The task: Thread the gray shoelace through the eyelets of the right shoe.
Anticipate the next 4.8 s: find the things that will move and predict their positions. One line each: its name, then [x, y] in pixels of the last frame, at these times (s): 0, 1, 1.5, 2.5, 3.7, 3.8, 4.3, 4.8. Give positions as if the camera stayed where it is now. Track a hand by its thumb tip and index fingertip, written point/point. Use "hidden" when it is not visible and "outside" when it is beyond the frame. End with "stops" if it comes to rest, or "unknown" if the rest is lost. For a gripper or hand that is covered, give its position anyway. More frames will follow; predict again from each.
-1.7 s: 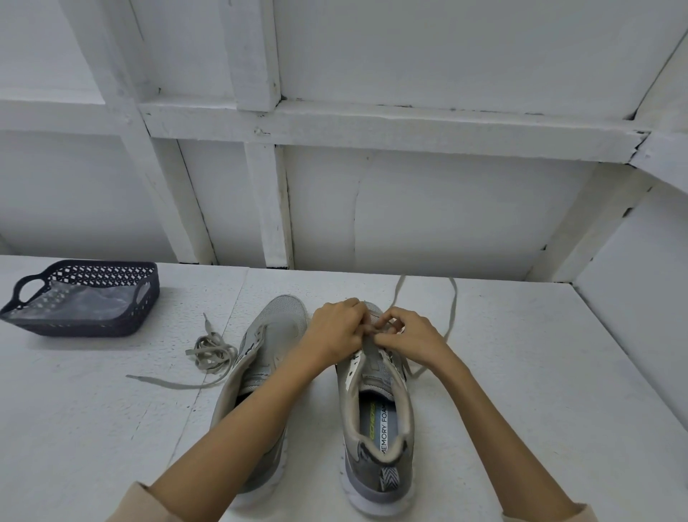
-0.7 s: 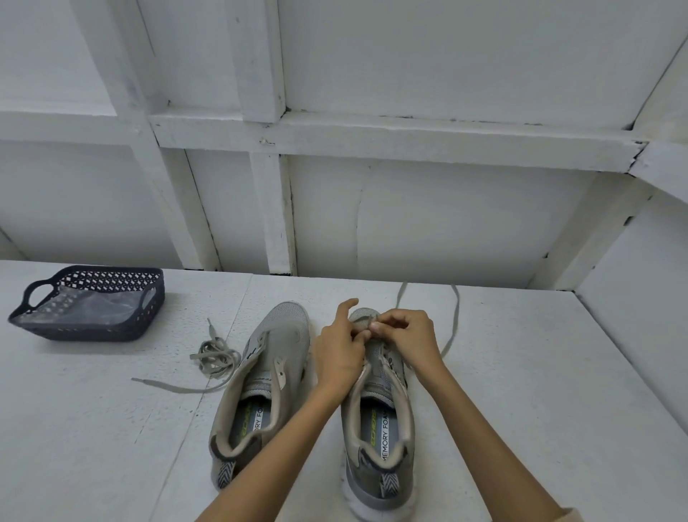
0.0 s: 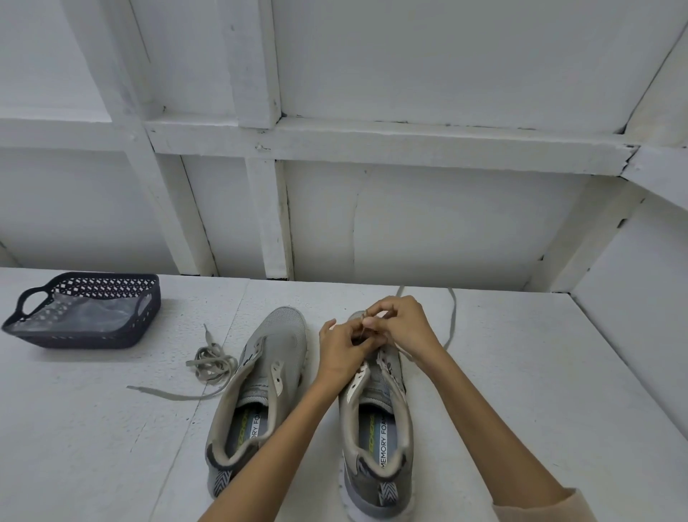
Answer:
gray shoelace: [372, 326] [368, 270] [376, 312] [367, 308] [380, 299] [377, 297] [382, 276] [387, 304]
left hand: [387, 333]/[383, 331] [386, 334]/[381, 335] [381, 328]/[385, 335] [390, 343]/[386, 332] [369, 347]/[387, 318] [368, 350]/[388, 323] [365, 348]/[385, 327] [369, 345]/[385, 329]
right hand: [362, 324]/[363, 321] [366, 226]/[365, 226] [366, 315]/[382, 333] [365, 298]/[366, 301] [379, 281]/[383, 281] [373, 277]/[377, 277] [385, 229]/[387, 229] [382, 290]/[396, 307]

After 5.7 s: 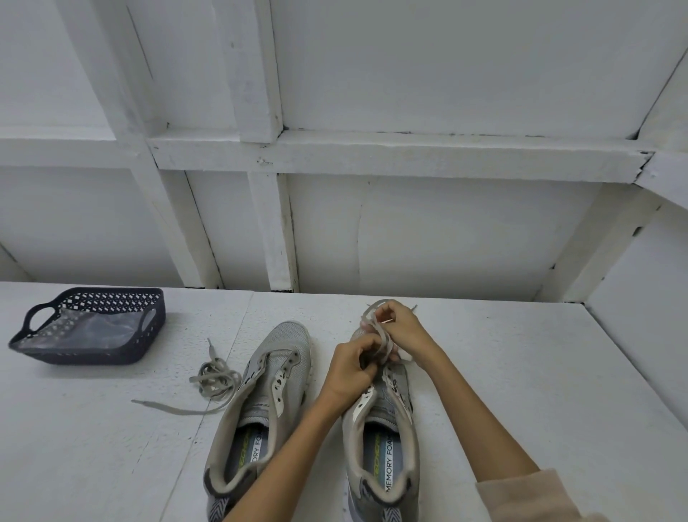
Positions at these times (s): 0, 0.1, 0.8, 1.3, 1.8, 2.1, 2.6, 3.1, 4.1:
gray shoelace: [378, 327] [379, 327] [389, 328] [386, 333] [377, 329] [373, 323] [372, 278] [381, 321] [373, 322]
left hand: [368, 368]/[387, 352] [368, 368]/[387, 356] [372, 359]/[393, 343] [371, 361]/[381, 355] [395, 364]/[390, 352] [395, 366]/[391, 344] [393, 367]/[390, 344] [393, 367]/[389, 341] [389, 368]/[375, 320]
right hand: [360, 324]/[375, 318] [357, 329]/[371, 320] [402, 340]/[407, 338] [365, 324]/[372, 331] [362, 315]/[366, 316] [355, 309]/[360, 309] [362, 229]/[364, 230] [360, 283]/[371, 269] [362, 339]/[365, 341]

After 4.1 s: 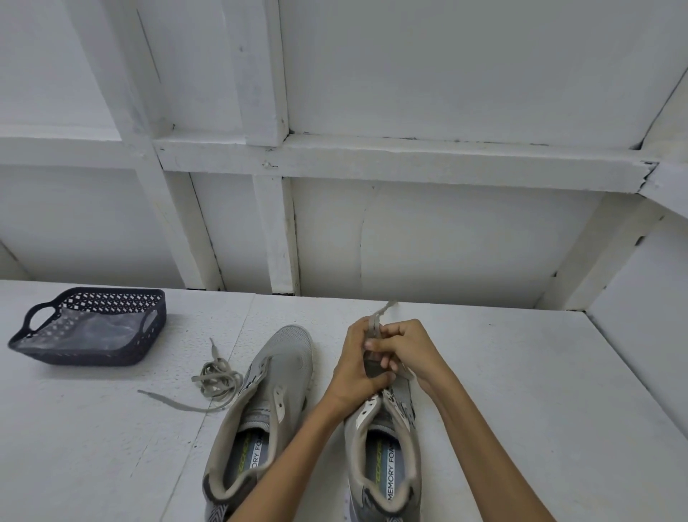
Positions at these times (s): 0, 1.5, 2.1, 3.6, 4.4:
gray shoelace: [375, 327] [380, 303] [365, 321] stops
left hand: [391, 374]/[378, 326] [373, 312]/[375, 311] [337, 318]/[340, 320] [304, 250]/[306, 237] [280, 258]/[276, 246]
right hand: [364, 345]/[367, 347] [408, 287]/[407, 265] [465, 294]/[469, 290] [375, 339]/[377, 340] [371, 334]/[378, 337]

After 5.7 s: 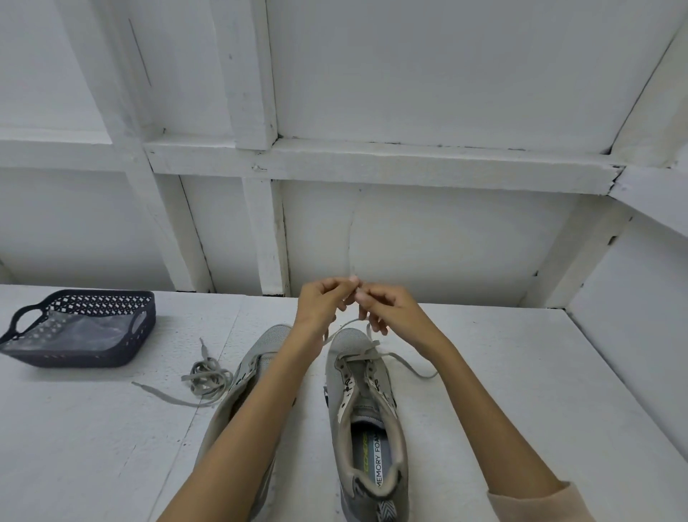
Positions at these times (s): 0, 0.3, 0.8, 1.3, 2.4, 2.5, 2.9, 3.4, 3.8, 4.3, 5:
gray shoelace: [367, 328] [374, 331] [377, 344] [366, 342] [361, 348] [362, 347] [364, 345] [363, 332] [363, 328] [362, 330] [363, 336]
left hand: [355, 278]/[361, 287] [381, 302]/[381, 308] [372, 314]/[373, 315] [342, 338]/[350, 337] [333, 360]/[340, 362] [334, 361]/[343, 362] [361, 362]/[340, 369] [338, 361]/[350, 362] [340, 355]/[337, 351] [351, 355]/[357, 352] [372, 369]/[363, 344]
right hand: [357, 291]/[350, 305] [364, 288]/[361, 291] [370, 305]/[370, 297] [382, 336]/[373, 332] [377, 365]/[371, 367] [376, 367]/[374, 366] [361, 362]/[379, 367] [381, 359]/[371, 350] [364, 353]/[356, 358] [362, 356]/[357, 353] [363, 351]/[358, 351]

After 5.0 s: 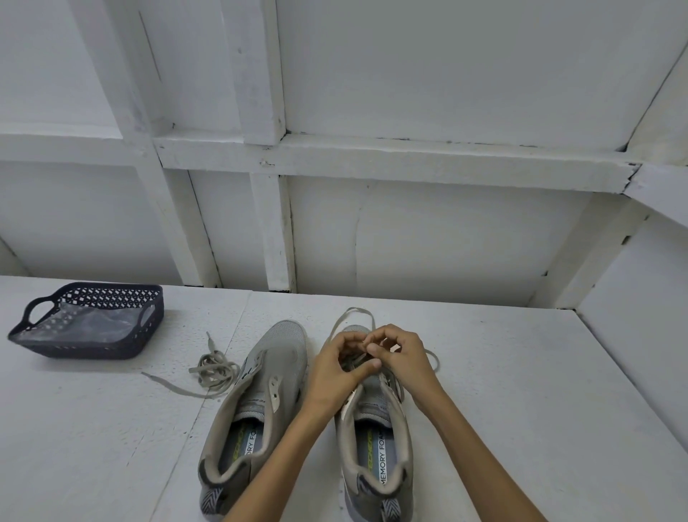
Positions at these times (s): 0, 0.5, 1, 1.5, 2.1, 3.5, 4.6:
gray shoelace: [369, 333] [367, 302] [362, 271] [383, 286] [379, 342] [372, 330] [380, 263]
left hand: [378, 366]/[369, 341] [387, 364]/[380, 357] [386, 359]/[379, 356] [327, 344]/[337, 324] [331, 341]/[341, 322] [381, 313]/[393, 329] [393, 339]/[396, 343]
right hand: [369, 348]/[363, 347] [372, 246]/[371, 244] [364, 179]/[362, 173] [379, 212]/[381, 210] [382, 328]/[385, 330] [371, 259]/[382, 260] [386, 171]/[384, 178]

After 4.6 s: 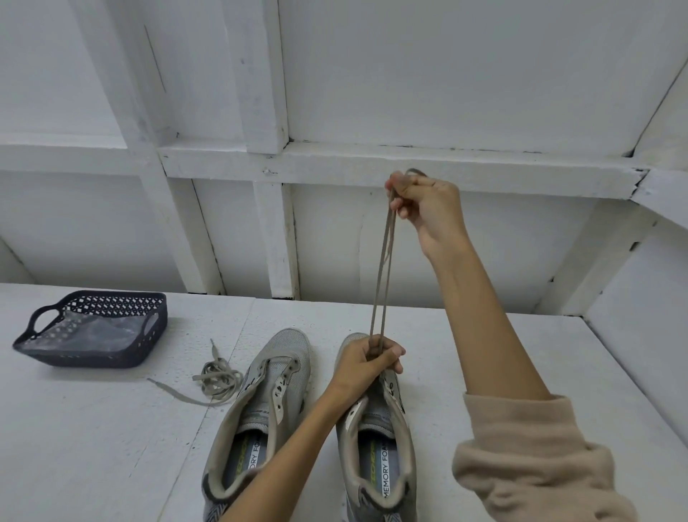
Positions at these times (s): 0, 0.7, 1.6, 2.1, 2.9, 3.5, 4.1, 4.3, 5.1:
gray shoelace: [384, 272] [379, 335] [377, 308] [374, 296] [378, 297] [362, 292] [342, 316] [339, 317] [357, 312]
left hand: [397, 349]/[400, 353] [392, 326]/[402, 335] [397, 369]/[383, 342] [400, 373]/[383, 351] [380, 286]/[379, 278] [356, 282]/[357, 274] [317, 304]/[313, 293] [316, 303]/[312, 293] [259, 262]/[261, 252]
right hand: [389, 180]/[387, 187] [367, 316]/[382, 331] [365, 302]/[381, 273] [366, 279]/[374, 250] [369, 250]/[369, 234] [400, 269]/[405, 263] [453, 278]/[450, 277] [441, 281]/[439, 269] [379, 329]/[388, 337]

